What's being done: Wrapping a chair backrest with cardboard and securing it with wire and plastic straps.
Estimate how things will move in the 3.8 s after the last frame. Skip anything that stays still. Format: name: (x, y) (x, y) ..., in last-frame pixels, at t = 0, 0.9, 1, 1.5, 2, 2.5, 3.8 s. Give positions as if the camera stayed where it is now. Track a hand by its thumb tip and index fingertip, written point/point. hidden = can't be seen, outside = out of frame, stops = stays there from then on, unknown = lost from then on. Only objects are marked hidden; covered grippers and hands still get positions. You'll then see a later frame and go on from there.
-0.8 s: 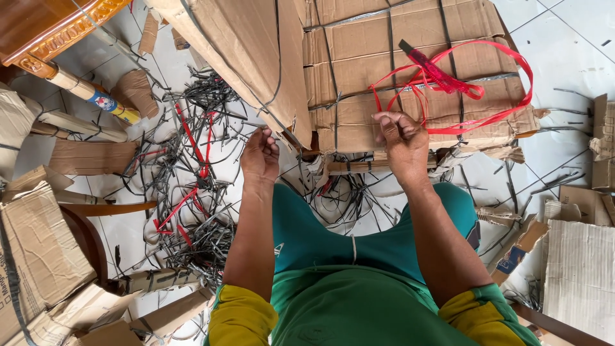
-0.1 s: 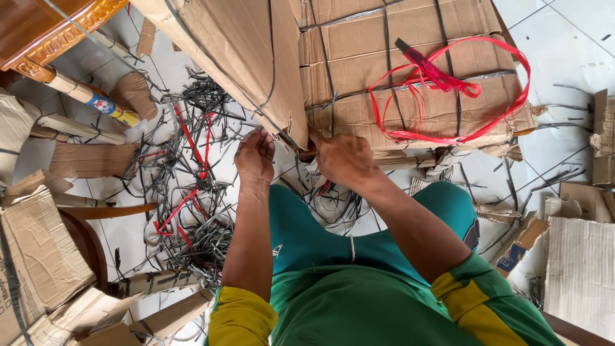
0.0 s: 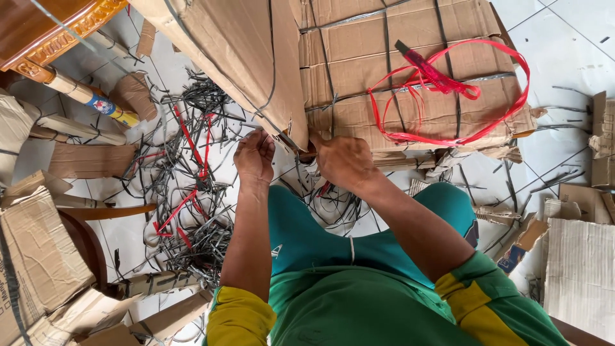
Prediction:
thin gray tying strap: (281, 139) (282, 145) (282, 145) (283, 145) (289, 149) (288, 149) (256, 132)
left hand: (257, 132)/(255, 134) (271, 124)/(268, 124) (274, 123)/(271, 120) (275, 122)/(271, 119) (267, 118)/(263, 114) (272, 118)/(269, 114) (250, 133)/(251, 134)
right hand: (323, 156)/(312, 137) (325, 147)/(312, 139) (325, 147)/(314, 139) (324, 147)/(312, 136) (323, 147)/(312, 134) (325, 147)/(309, 131) (305, 153)/(296, 136)

